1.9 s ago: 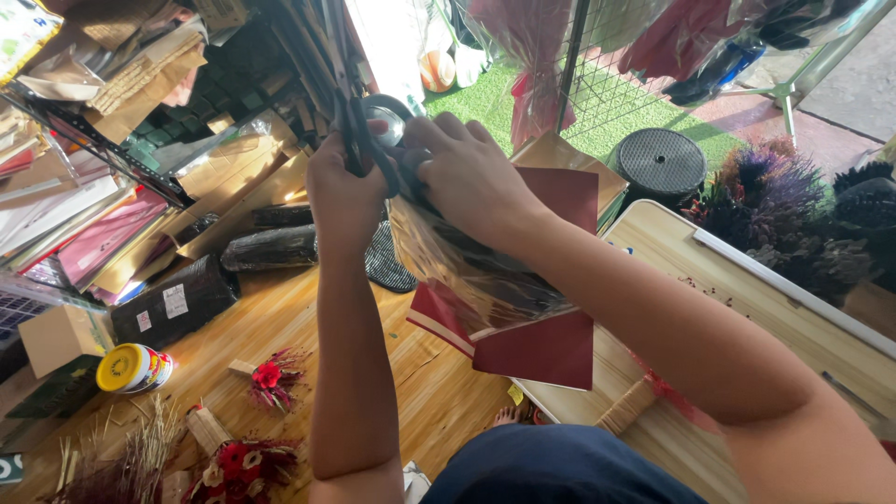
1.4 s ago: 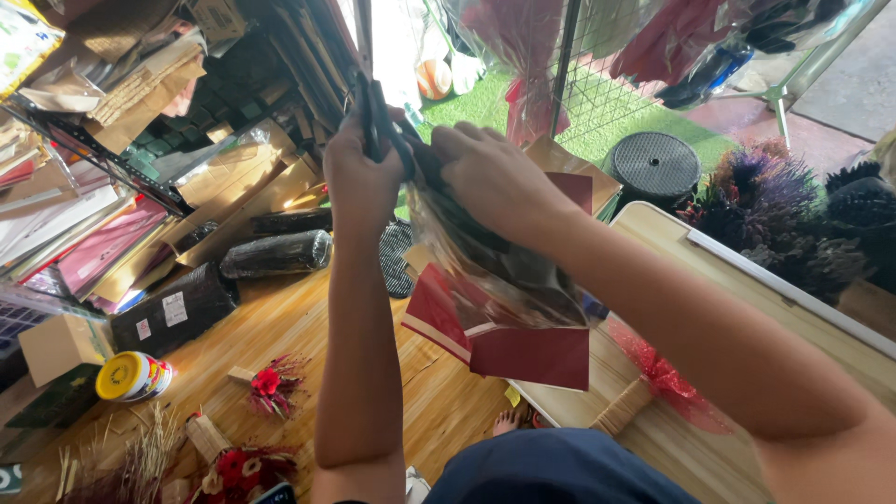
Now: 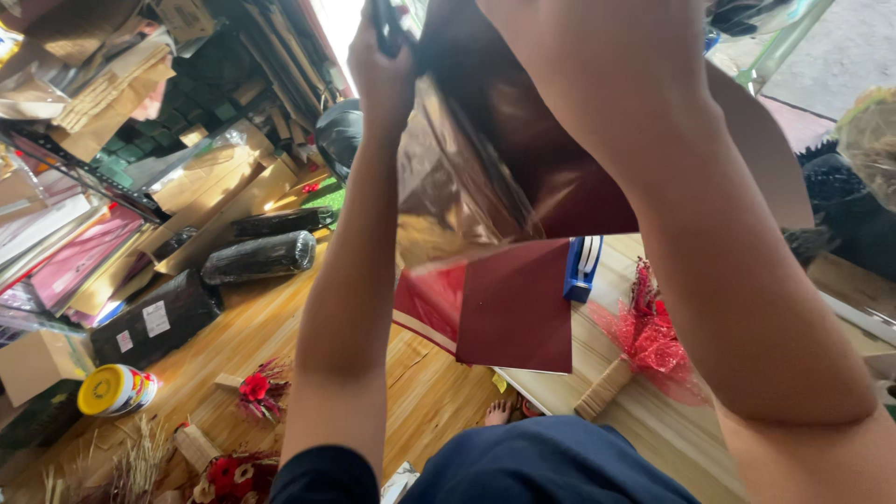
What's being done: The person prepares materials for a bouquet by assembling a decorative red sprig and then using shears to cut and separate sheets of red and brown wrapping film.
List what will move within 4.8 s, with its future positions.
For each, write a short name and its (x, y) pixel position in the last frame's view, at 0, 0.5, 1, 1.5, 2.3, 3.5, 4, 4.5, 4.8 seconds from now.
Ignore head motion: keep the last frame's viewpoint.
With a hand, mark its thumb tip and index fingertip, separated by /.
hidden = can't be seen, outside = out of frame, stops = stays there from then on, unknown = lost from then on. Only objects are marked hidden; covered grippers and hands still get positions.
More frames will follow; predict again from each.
black-handled scissors: (385, 20) (350, 144) (376, 306) (364, 333) (393, 321) (380, 303) (351, 284) (371, 293) (395, 293)
maroon wrapping film sheet: (560, 147) (567, 153) (575, 158) (481, 178) (458, 213) (448, 257) (431, 252) (436, 252) (456, 256)
folded maroon wrapping film sheet: (515, 301) (515, 301) (515, 301) (515, 301) (515, 301) (529, 257) (523, 268) (519, 243) (533, 217)
clear plastic pack of maroon film: (455, 182) (363, 91) (424, 286) stops
left hand: (400, 42)/(389, 18) (382, 147)/(361, 134) (400, 318)/(389, 317) (389, 341)/(385, 346) (420, 325)/(417, 333) (395, 321)/(382, 317) (382, 308)/(366, 311) (390, 314)/(379, 315) (410, 316)/(399, 318)
right hand: (482, 3)/(526, 27) (522, 71)/(544, 81) (487, 135)/(492, 136) (461, 263)/(453, 261) (489, 321)/(473, 308) (533, 327)/(571, 314) (529, 321)/(558, 324) (536, 285)/(546, 270) (557, 217)/(561, 188)

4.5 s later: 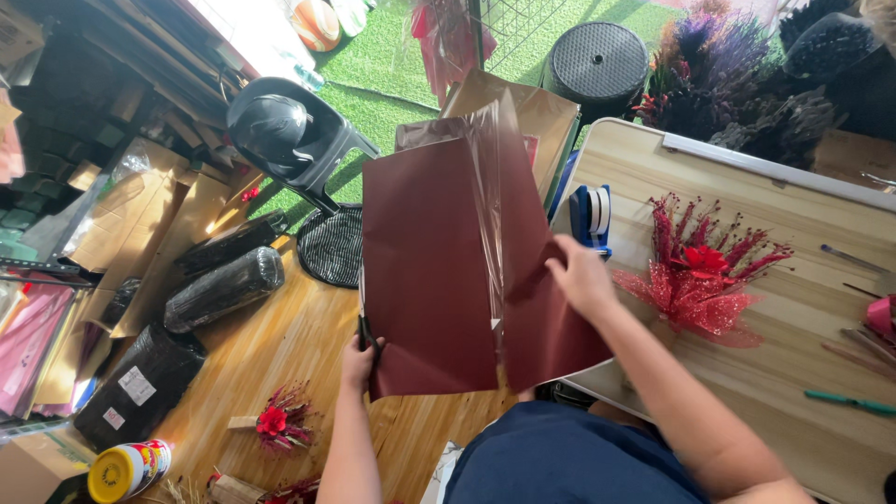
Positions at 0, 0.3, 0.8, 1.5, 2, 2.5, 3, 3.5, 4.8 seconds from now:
black-handled scissors: (363, 322) (390, 313) (378, 314) (418, 299) (407, 296) (464, 336) (466, 333) (462, 355) (449, 412)
maroon wrapping film sheet: (427, 269) (453, 267) (418, 222) stops
folded maroon wrapping film sheet: (539, 259) (582, 262) (486, 244) (494, 262) (485, 235) (495, 220) stops
left hand: (393, 339)/(380, 343) (415, 334)/(403, 339) (408, 328)/(403, 327) (431, 323)/(427, 320) (425, 317)/(420, 321) (482, 387)/(506, 367) (453, 376)/(458, 367) (467, 369)/(464, 356) (449, 417)/(450, 411)
right hand: (550, 270)/(555, 248) (573, 204)/(566, 164) (516, 176)/(527, 127) (552, 305)/(557, 271) (541, 275)/(554, 243) (474, 348)/(471, 363) (476, 347)/(475, 358) (467, 363)/(464, 360) (481, 368)/(448, 340)

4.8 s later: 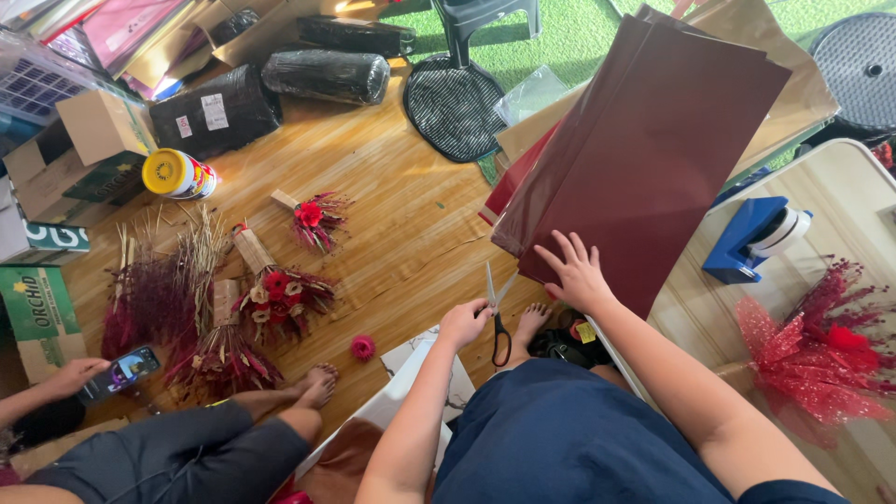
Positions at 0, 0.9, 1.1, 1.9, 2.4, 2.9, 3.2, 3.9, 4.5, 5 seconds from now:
black-handled scissors: (496, 311) (503, 299) (510, 288) (516, 276) (519, 265) (523, 260) (519, 263) (524, 250) (532, 261) (529, 266)
folded maroon wrapping film sheet: (655, 165) (655, 165) (655, 165) (655, 165) (655, 165) (655, 165) (655, 165) (655, 165) (649, 184) (656, 188)
left hand: (495, 315)/(495, 311) (501, 306)/(497, 306) (509, 294)/(506, 294) (516, 279)/(514, 278) (519, 271)/(517, 270) (523, 265)/(520, 264) (518, 268)/(515, 268) (528, 256)/(526, 254) (535, 268)/(534, 262) (533, 270)/(532, 264)
right hand: (547, 294)/(536, 251) (530, 281)/(518, 251) (532, 280)/(531, 239) (562, 285)/(599, 225) (562, 283)/(600, 226) (562, 284)/(600, 227) (562, 283)/(600, 226) (569, 276)/(599, 227) (585, 289)/(598, 242) (584, 269)/(605, 226)

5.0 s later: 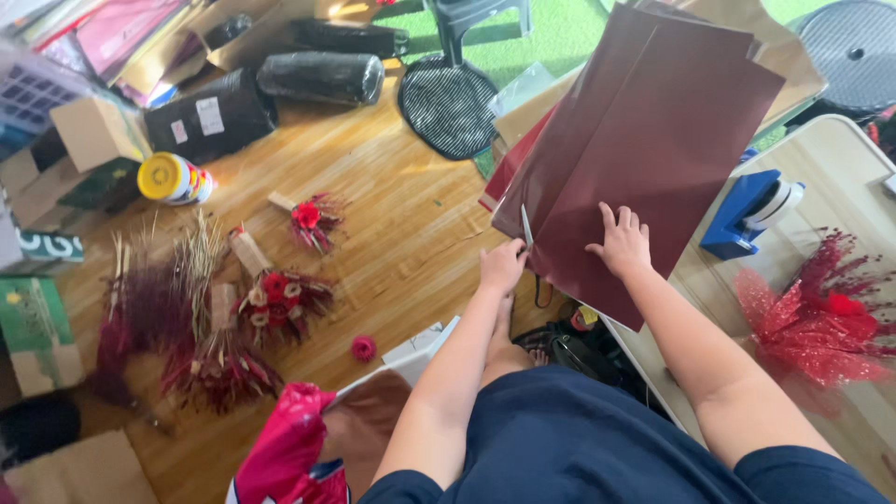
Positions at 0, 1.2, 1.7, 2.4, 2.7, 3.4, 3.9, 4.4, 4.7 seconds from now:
black-handled scissors: (529, 249) (525, 243) (541, 220) (556, 195) (551, 195) (563, 181) (564, 173) (560, 175) (571, 164)
left hand: (533, 252)/(532, 248) (528, 251)/(524, 246) (545, 230)/(542, 227) (560, 206)/(555, 201) (556, 208)/(550, 203) (565, 196)/(561, 191) (566, 189)/(563, 184) (562, 189)/(558, 184) (572, 179)/(569, 174)
right hand: (583, 251)/(603, 207) (583, 260)/(613, 187) (584, 259)/(618, 188) (584, 258)/(624, 188) (583, 257)/(626, 189) (583, 259)/(625, 191) (597, 237)/(624, 188) (610, 226)/(632, 152) (609, 226)/(637, 150)

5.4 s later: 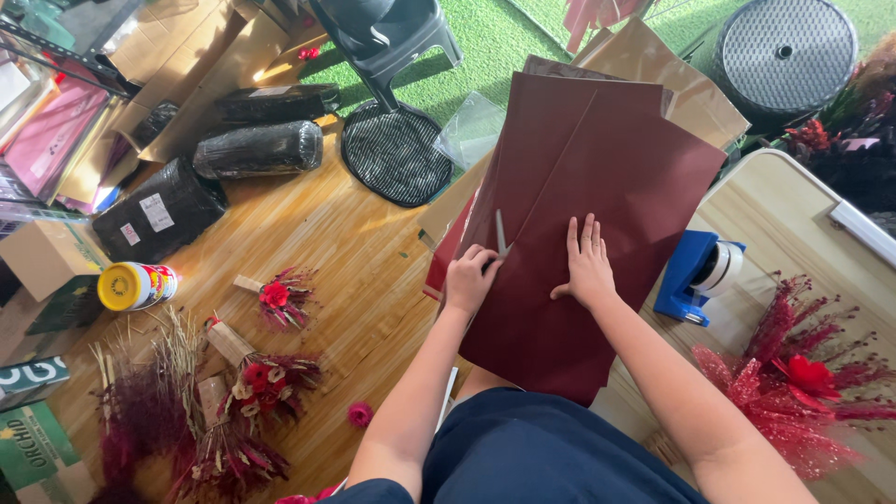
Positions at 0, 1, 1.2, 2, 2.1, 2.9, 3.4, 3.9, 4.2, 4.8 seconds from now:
black-handled scissors: (501, 252) (518, 228) (509, 236) (524, 211) (520, 213) (526, 186) (533, 196) (542, 183) (550, 166) (553, 159)
left hand: (507, 266)/(503, 261) (523, 242)/(519, 237) (514, 244)/(509, 239) (530, 220)/(526, 216) (526, 220)/(521, 216) (529, 195)/(523, 190) (536, 210)/(528, 206) (544, 199)/(539, 193) (553, 181)/(549, 174) (558, 171)/(552, 166)
right hand: (553, 309)/(575, 226) (555, 311)/(573, 226) (555, 311)/(572, 226) (554, 312)/(575, 225) (554, 312)/(575, 225) (558, 287)/(575, 219) (577, 229)/(549, 191) (580, 230)/(556, 193) (584, 238)/(578, 175) (580, 246)/(603, 168)

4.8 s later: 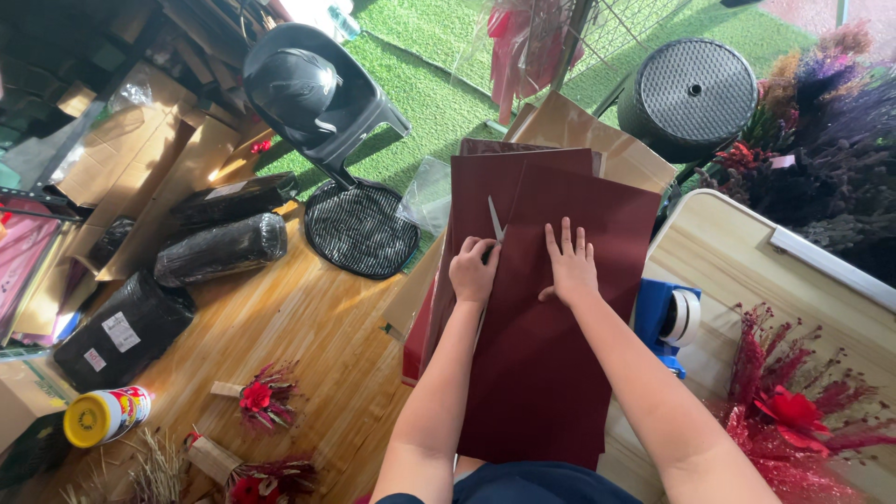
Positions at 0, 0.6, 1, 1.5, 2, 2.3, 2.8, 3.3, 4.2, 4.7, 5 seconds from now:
black-handled scissors: (498, 238) (506, 223) (510, 208) (513, 187) (469, 186) (411, 273) (425, 287) (423, 298) (408, 269) (430, 291) (429, 276)
folded maroon wrapping film sheet: (556, 315) (556, 315) (556, 315) (556, 315) (556, 315) (552, 317) (521, 316) (512, 316) (493, 298) (506, 316) (509, 316)
left hand: (505, 249)/(500, 245) (512, 232)/(506, 228) (517, 216)/(512, 212) (519, 195)/(513, 190) (468, 193)/(464, 196) (426, 283)/(419, 288) (429, 296)/(422, 293) (426, 308)/(416, 306) (413, 275)/(403, 272) (434, 295)/(423, 293) (435, 279)/(428, 276)
right hand: (544, 312)/(549, 234) (545, 312)/(550, 233) (545, 313)/(551, 233) (544, 313)/(551, 233) (544, 312)/(553, 242) (559, 359)/(595, 323) (530, 364)/(578, 325) (539, 355)/(579, 317) (509, 355)/(548, 319) (540, 357)/(576, 318) (541, 352)/(586, 314)

